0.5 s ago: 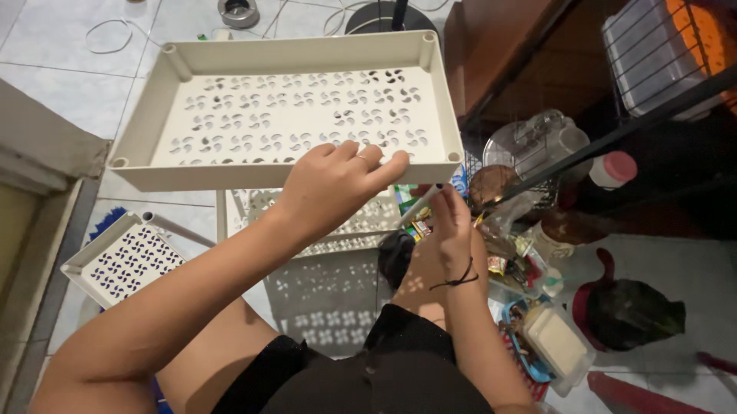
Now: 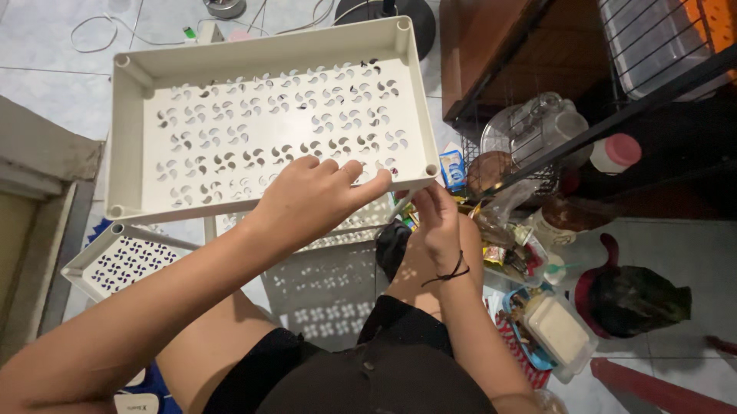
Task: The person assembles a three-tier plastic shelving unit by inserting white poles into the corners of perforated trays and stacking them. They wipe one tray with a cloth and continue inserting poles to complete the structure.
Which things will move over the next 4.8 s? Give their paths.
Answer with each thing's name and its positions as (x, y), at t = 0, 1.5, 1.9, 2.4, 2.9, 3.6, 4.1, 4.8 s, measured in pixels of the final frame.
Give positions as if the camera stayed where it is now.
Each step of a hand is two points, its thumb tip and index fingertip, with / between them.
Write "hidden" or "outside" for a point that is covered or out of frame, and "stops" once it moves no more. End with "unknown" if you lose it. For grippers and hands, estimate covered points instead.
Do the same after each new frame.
white perforated plastic tray: (274, 129) (236, 123) (243, 131) (247, 154) (264, 151) (255, 162) (270, 120) (324, 127)
white tiered rack with poles: (317, 228) (304, 228) (306, 248) (380, 234) (386, 219) (385, 220) (323, 223) (311, 243)
left hand: (346, 187)/(378, 172) (357, 190)/(384, 174) (325, 224)/(349, 214) (393, 119)/(418, 93) (393, 114)/(408, 101) (387, 123)/(397, 107) (367, 61)/(382, 18) (194, 237)/(200, 211)
right hand: (418, 192)/(407, 185) (418, 157)/(410, 175) (441, 104)/(422, 84) (395, 121)/(380, 110) (396, 122)/(380, 118) (402, 135)/(385, 125) (416, 80)/(395, 74) (425, 33)/(409, 16)

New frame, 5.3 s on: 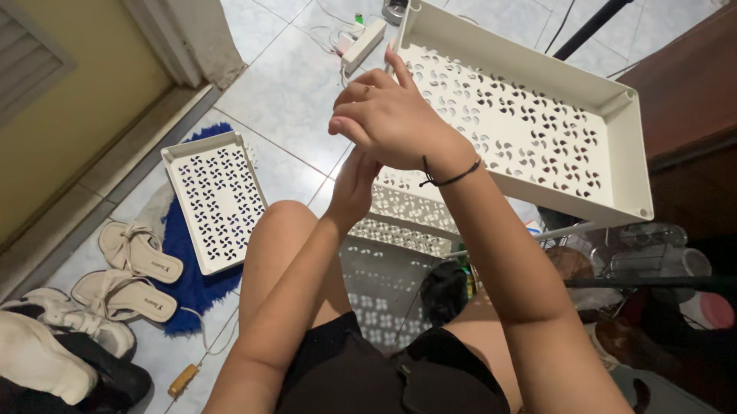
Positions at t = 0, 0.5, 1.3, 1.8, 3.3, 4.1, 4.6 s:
white perforated plastic tray: (507, 121) (495, 106) (503, 132) (500, 127) (526, 134) (512, 129) (472, 128)
white tiered rack with poles: (409, 213) (407, 205) (380, 205) (385, 201) (400, 214) (429, 228) (418, 218)
left hand: (372, 154)/(385, 142) (381, 176)/(387, 167) (372, 104)/(380, 104) (370, 106)/(379, 106) (383, 103)/(392, 87) (394, 196)/(409, 210) (337, 171)/(351, 159)
right hand: (339, 123)/(342, 131) (346, 147)/(340, 149) (385, 81)/(392, 87) (384, 87)/(389, 92) (367, 50)/(377, 64) (367, 173)/(365, 165) (591, 130)/(580, 121)

